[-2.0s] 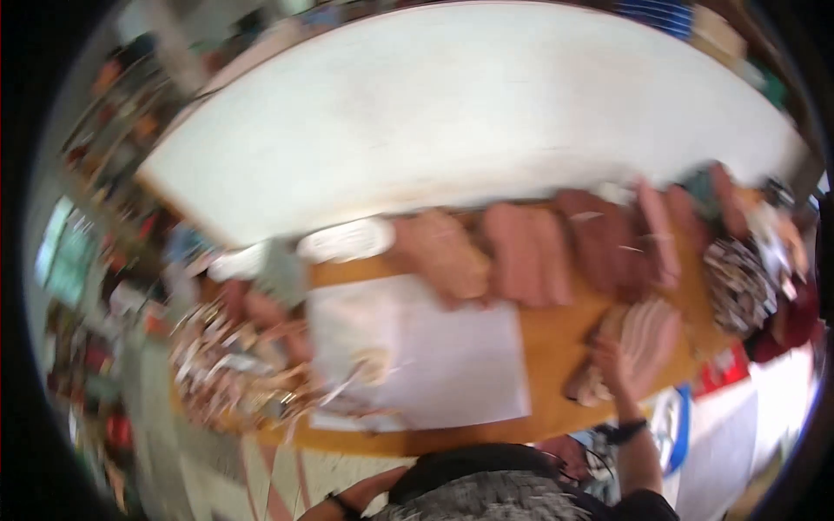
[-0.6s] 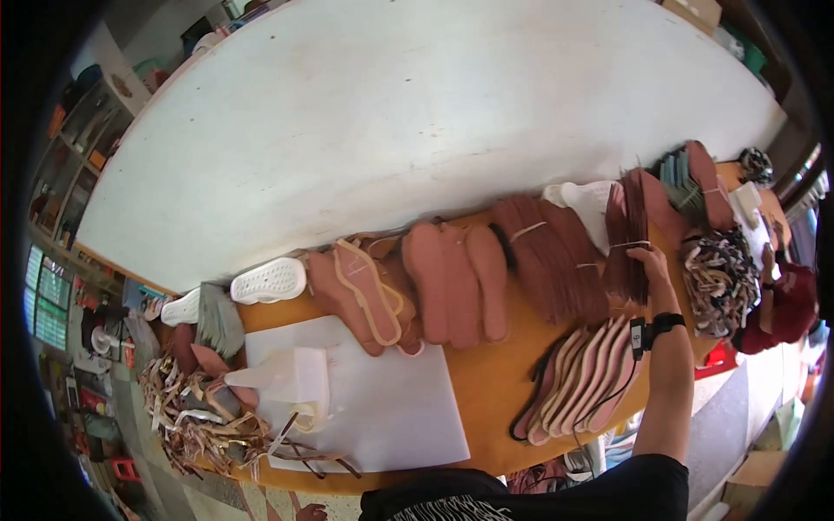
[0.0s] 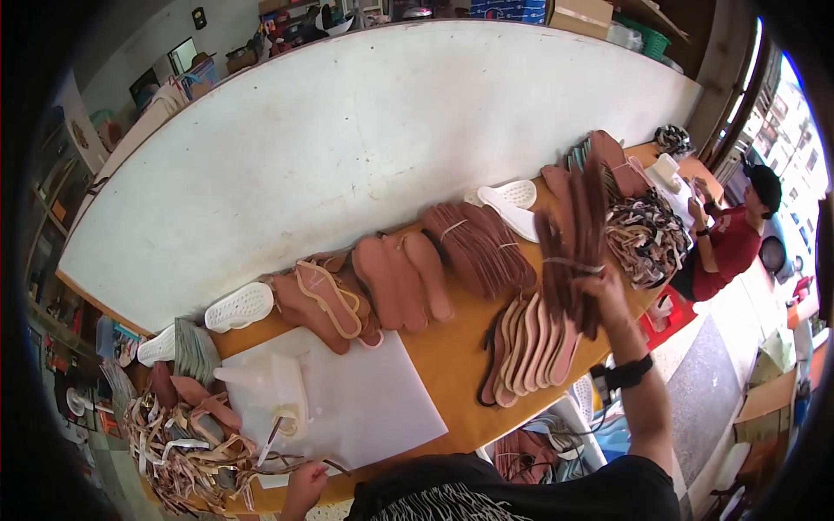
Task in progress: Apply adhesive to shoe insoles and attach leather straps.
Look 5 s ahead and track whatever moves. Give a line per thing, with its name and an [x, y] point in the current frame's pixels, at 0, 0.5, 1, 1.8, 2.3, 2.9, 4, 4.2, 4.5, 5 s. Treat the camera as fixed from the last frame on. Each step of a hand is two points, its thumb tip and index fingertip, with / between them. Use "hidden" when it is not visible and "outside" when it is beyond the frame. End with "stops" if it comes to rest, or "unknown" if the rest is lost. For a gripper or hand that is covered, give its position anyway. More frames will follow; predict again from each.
bundle of reddish-brown insoles: [573, 253] [510, 350] [506, 339] [503, 348] [488, 351] [480, 351] [554, 334] [573, 309] [533, 253] [431, 247]
white string tie: [572, 264] [506, 354] [505, 354] [498, 388] [470, 420] hidden [335, 266] stops
left hand: [325, 476]/[325, 470] [377, 432]/[381, 425] [488, 361]/[498, 348] [494, 397]/[487, 390] [454, 440]/[459, 431] [337, 299]/[339, 302] [530, 412]/[536, 363] [535, 402]/[552, 353] [517, 362]/[513, 310] [456, 308]/[436, 291]
right hand: [576, 282]/[578, 264] [511, 357]/[502, 357] [489, 372]/[496, 365] [505, 382]/[499, 372] [490, 353]/[495, 360] [488, 351]/[498, 356] [561, 363]/[525, 347] [585, 339]/[555, 321] [550, 284]/[530, 270] [446, 268]/[467, 256]

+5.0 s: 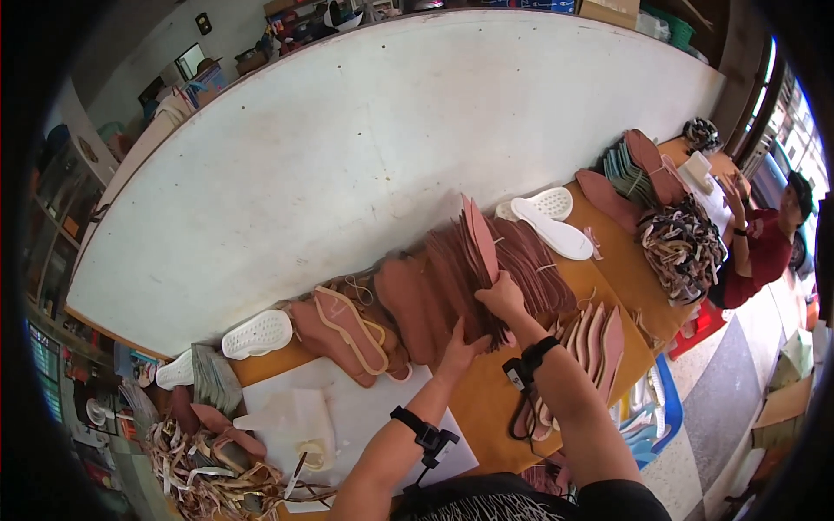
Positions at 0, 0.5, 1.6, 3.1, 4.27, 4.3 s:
bundle of reddish-brown insoles: [464, 276] [482, 278] [480, 280] [483, 288] stops
pointed pinkish-brown insole: [611, 349] [611, 349] [611, 349] [592, 346] [567, 279] [574, 283]
left hand: [490, 339]/[468, 317] [494, 351]/[473, 317] [462, 377]/[459, 371] [418, 428]/[421, 421] [338, 510]/[338, 504] [335, 510]/[335, 505]
right hand: [480, 293]/[501, 277] [491, 305]/[514, 291] [500, 290]/[523, 290] [574, 377]/[595, 367] [565, 306]/[558, 300] [562, 313]/[555, 306]

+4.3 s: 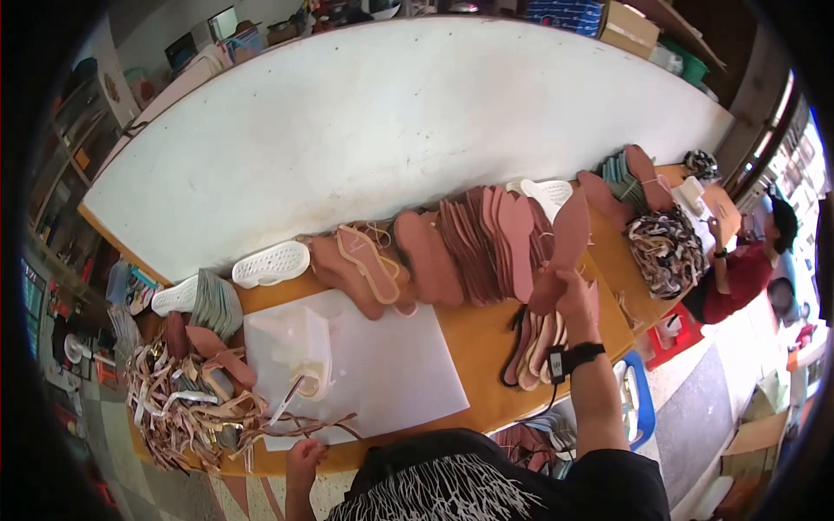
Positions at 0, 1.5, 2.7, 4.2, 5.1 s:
pointed pinkish-brown insole: [564, 250] [490, 407] [401, 386] [447, 373] [460, 351]
glue toothbrush: [287, 400] [295, 405] [336, 376] [386, 416] [359, 421]
left hand: [318, 451]/[317, 447] [295, 415]/[293, 406] [324, 404]/[319, 386] [366, 435]/[365, 420] [342, 443]/[339, 428]
right hand: [554, 271]/[548, 265] [486, 432]/[485, 417] [405, 422]/[401, 411] [445, 387]/[436, 378] [456, 355]/[452, 346]

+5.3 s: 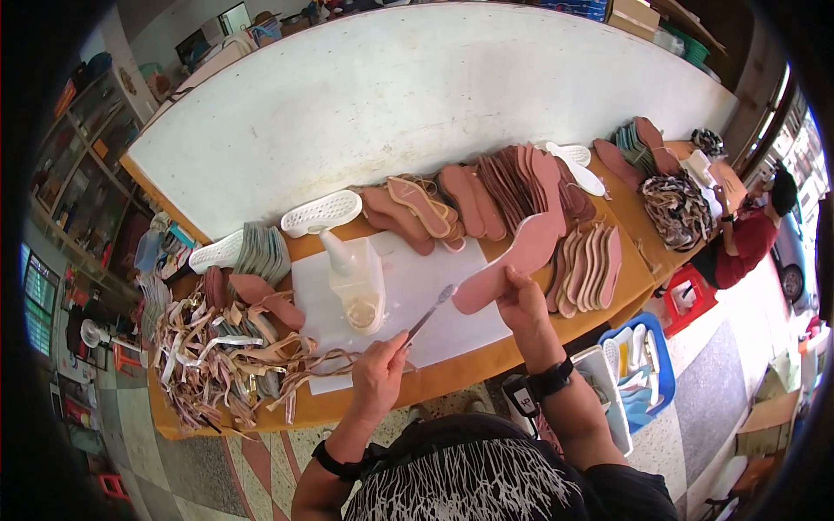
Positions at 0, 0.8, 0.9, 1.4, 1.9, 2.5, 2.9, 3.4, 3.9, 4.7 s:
pointed pinkish-brown insole: [513, 263] [511, 270] [511, 271] [515, 274] [505, 268] [417, 308] [431, 311] [459, 299] [458, 306] [452, 291]
glue toothbrush: [427, 317] [428, 321] [430, 321] [444, 329] [394, 292] [354, 240] [386, 218] [402, 265] [416, 261] [412, 308]
left hand: [404, 350]/[403, 334] [405, 355]/[405, 338] [407, 355]/[406, 339] [416, 362]/[419, 345] [405, 336]/[387, 314] [373, 295]/[357, 269] [400, 279]/[386, 250] [387, 303]/[385, 283] [404, 297]/[403, 275] [394, 346]/[395, 326]
right hand: [511, 266]/[508, 262] [510, 271]/[510, 271] [511, 273]/[511, 272] [513, 275]/[513, 274] [502, 272]/[502, 269] [442, 342]/[448, 314] [443, 330]/[447, 322] [458, 306]/[453, 299] [458, 306]/[450, 299] [456, 281]/[448, 273]

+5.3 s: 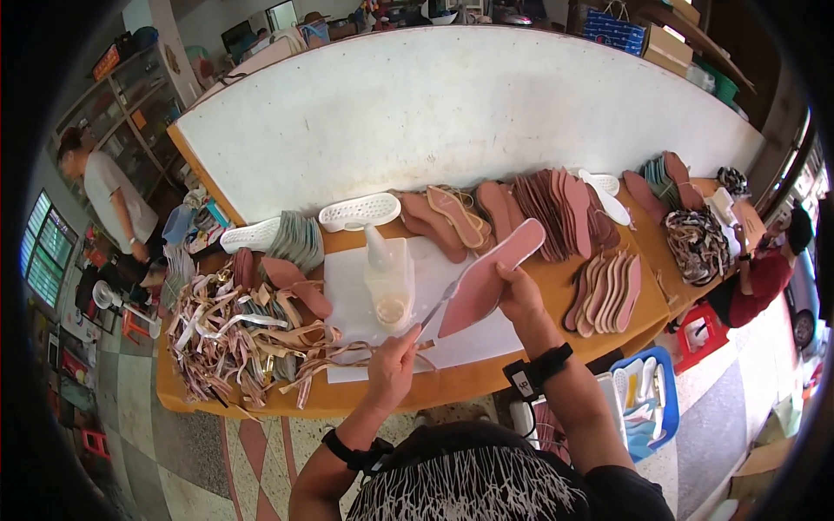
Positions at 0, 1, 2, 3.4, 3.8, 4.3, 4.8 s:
pointed pinkish-brown insole: [489, 277] [450, 301] [471, 277] [499, 270] [509, 269] [519, 271] [517, 277]
glue toothbrush: [434, 311] [423, 258] [432, 239] [453, 298] [453, 312] [445, 316] [442, 317]
left hand: [414, 346]/[416, 328] [418, 305]/[412, 280] [414, 274]/[413, 253] [436, 329]/[437, 309] [433, 341]/[436, 322] [426, 348]/[427, 328] [424, 349]/[424, 330]
right hand: [499, 263]/[494, 255] [466, 294]/[457, 292] [475, 301]/[472, 299] [498, 277]/[494, 274] [510, 270]/[506, 268] [519, 270]/[519, 270] [519, 276]/[517, 275]

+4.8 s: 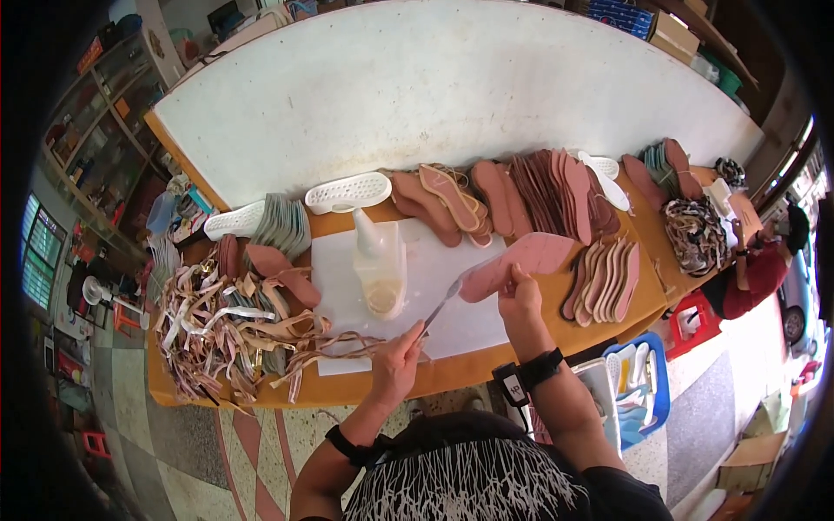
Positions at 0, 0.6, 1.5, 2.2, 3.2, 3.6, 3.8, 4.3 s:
pointed pinkish-brown insole: [516, 264] [512, 266] [465, 273] [484, 286] [468, 293] [467, 287] [470, 286] [476, 280]
glue toothbrush: [438, 309] [437, 311] [387, 237] [399, 206] [439, 252] [441, 280] [439, 292] [429, 305]
left hand: [419, 343]/[419, 323] [417, 348]/[418, 326] [412, 282]/[387, 258] [395, 258]/[387, 227] [422, 290]/[425, 269] [421, 315]/[426, 294] [416, 327]/[423, 306] [401, 340]/[411, 319]
right hand: [517, 263]/[516, 263] [513, 265]/[510, 264] [469, 282]/[461, 284] [485, 288]/[485, 285] [478, 282]/[470, 276] [479, 274]/[470, 267] [479, 271]/[471, 265] [487, 265]/[479, 259]

